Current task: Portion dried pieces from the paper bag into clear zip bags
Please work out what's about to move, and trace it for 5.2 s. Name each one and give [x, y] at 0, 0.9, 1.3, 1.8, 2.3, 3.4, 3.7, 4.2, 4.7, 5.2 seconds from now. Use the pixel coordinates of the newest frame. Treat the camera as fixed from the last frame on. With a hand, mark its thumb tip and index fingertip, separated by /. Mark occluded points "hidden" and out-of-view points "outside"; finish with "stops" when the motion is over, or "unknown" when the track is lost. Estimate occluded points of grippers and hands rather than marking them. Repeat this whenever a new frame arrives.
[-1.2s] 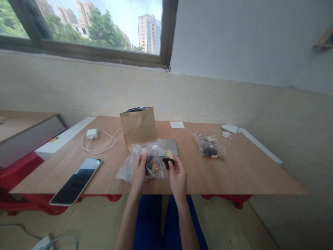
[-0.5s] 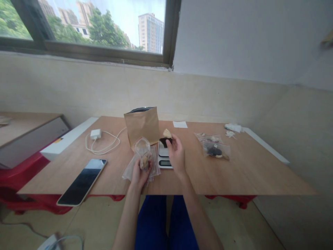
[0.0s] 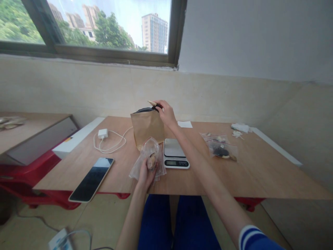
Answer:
black and tan dried pieces: [155, 106] [152, 104] [151, 107] [149, 114] hidden hidden hidden hidden hidden hidden
right hand: [157, 106]/[152, 104] [154, 105]/[150, 102] [154, 106]/[150, 107] [153, 114]/[145, 112] [159, 121]/[150, 117] [152, 150]/[148, 150] [158, 155]/[155, 156] [158, 164]/[152, 156] [158, 166]/[151, 157] [158, 167]/[154, 163]

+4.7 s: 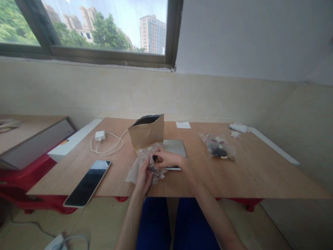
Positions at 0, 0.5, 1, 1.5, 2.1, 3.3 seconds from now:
brown and dark dried pieces: [156, 160] [156, 163] [156, 163] [159, 145] [147, 108] [143, 118]
right hand: [156, 168]/[149, 159] [156, 169]/[152, 165] [156, 167]/[152, 168] [160, 144]/[156, 141] [149, 107]/[146, 105] [148, 121]/[140, 118]

